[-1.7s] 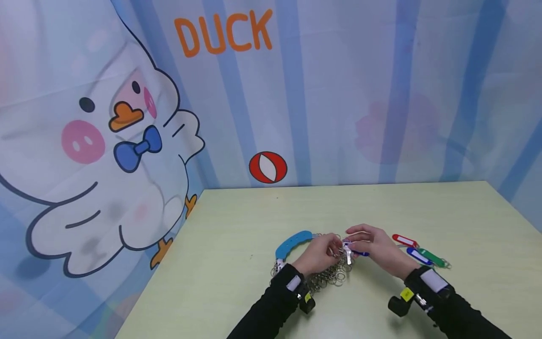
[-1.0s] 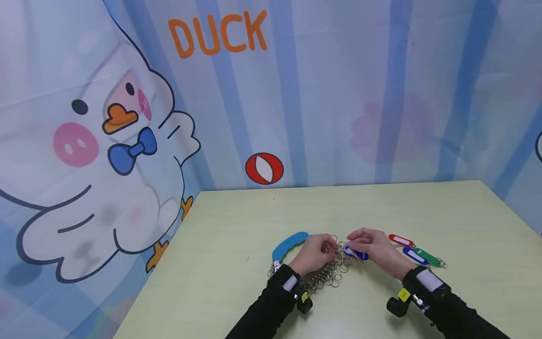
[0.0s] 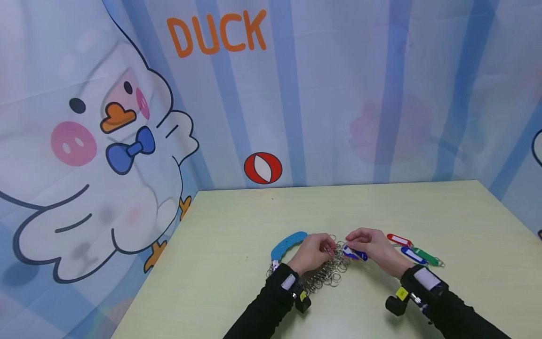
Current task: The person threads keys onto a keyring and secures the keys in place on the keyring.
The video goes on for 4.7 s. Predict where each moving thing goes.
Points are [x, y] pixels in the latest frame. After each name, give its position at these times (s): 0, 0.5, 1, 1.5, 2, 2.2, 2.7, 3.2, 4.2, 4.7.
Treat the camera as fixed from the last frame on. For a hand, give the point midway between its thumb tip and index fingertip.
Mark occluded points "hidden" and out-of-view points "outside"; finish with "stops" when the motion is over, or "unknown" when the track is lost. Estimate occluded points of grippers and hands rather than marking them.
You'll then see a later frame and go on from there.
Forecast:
key with red tag: [400, 240] [400, 240] [400, 240] [400, 240] [400, 240] [400, 240] [404, 238] [391, 234] [366, 253] [346, 251]
left hand: [329, 246] [329, 246] [329, 246] [330, 245] [334, 253] [334, 255] [332, 256] [335, 258] [335, 245] [333, 245]
right hand: [340, 234] [340, 234] [340, 234] [339, 235] [348, 241] [360, 235] [396, 240] [386, 227] [348, 234] [333, 249]

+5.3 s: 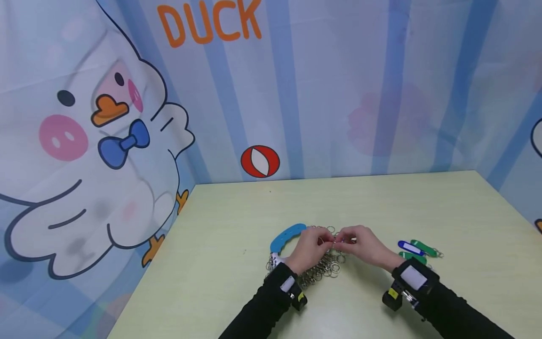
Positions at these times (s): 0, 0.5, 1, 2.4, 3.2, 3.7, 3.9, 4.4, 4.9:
right hand: [330, 240] [330, 241] [326, 240] [328, 236] [335, 229] [334, 233] [333, 233] [333, 235] [330, 240]

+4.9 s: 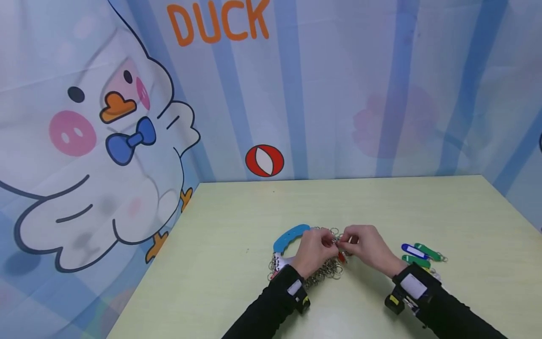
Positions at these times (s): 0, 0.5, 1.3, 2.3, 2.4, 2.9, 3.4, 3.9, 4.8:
key with red tag: [342, 255] [343, 258] [343, 237] [338, 242] [340, 240] [342, 245] [343, 241] [344, 244] [341, 235]

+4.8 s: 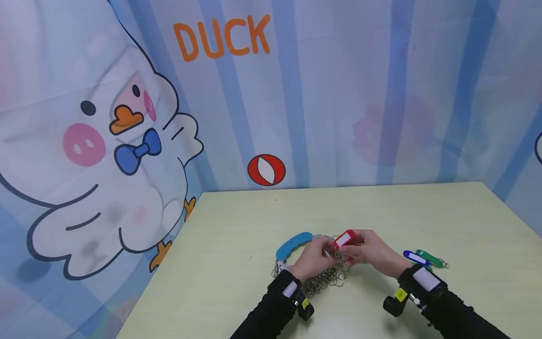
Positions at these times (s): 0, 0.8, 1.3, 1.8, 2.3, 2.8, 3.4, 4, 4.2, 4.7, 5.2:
key with red tag: [343, 241] [354, 240] [354, 240] [355, 240] [353, 239] [353, 239] [354, 238] [353, 237] [356, 238] [353, 248] [353, 248]
left hand: [332, 250] [334, 248] [334, 247] [333, 247] [333, 247] [333, 246] [333, 246] [332, 246] [332, 253] [334, 262] [336, 267]
right hand: [334, 239] [344, 238] [344, 237] [345, 237] [345, 237] [345, 237] [345, 237] [346, 236] [347, 238] [360, 237] [394, 242]

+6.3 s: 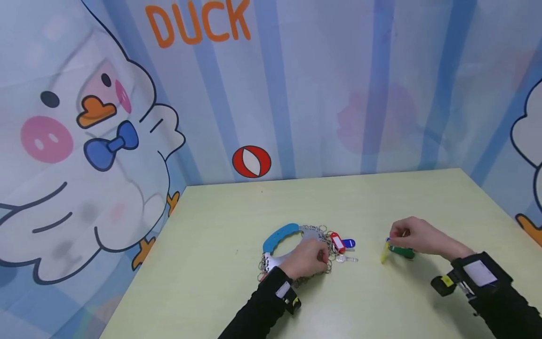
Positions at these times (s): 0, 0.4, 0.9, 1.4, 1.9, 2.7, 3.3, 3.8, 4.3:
key with yellow tag: [386, 251] [367, 243] [362, 257] [343, 268] [343, 267] [343, 267] [342, 264] stops
left hand: [321, 258] [321, 255] [320, 249] [317, 245] [317, 245] [315, 243] [318, 243] stops
right hand: [380, 238] [361, 229] [342, 240] [319, 251] [317, 249] [316, 249] [318, 244] stops

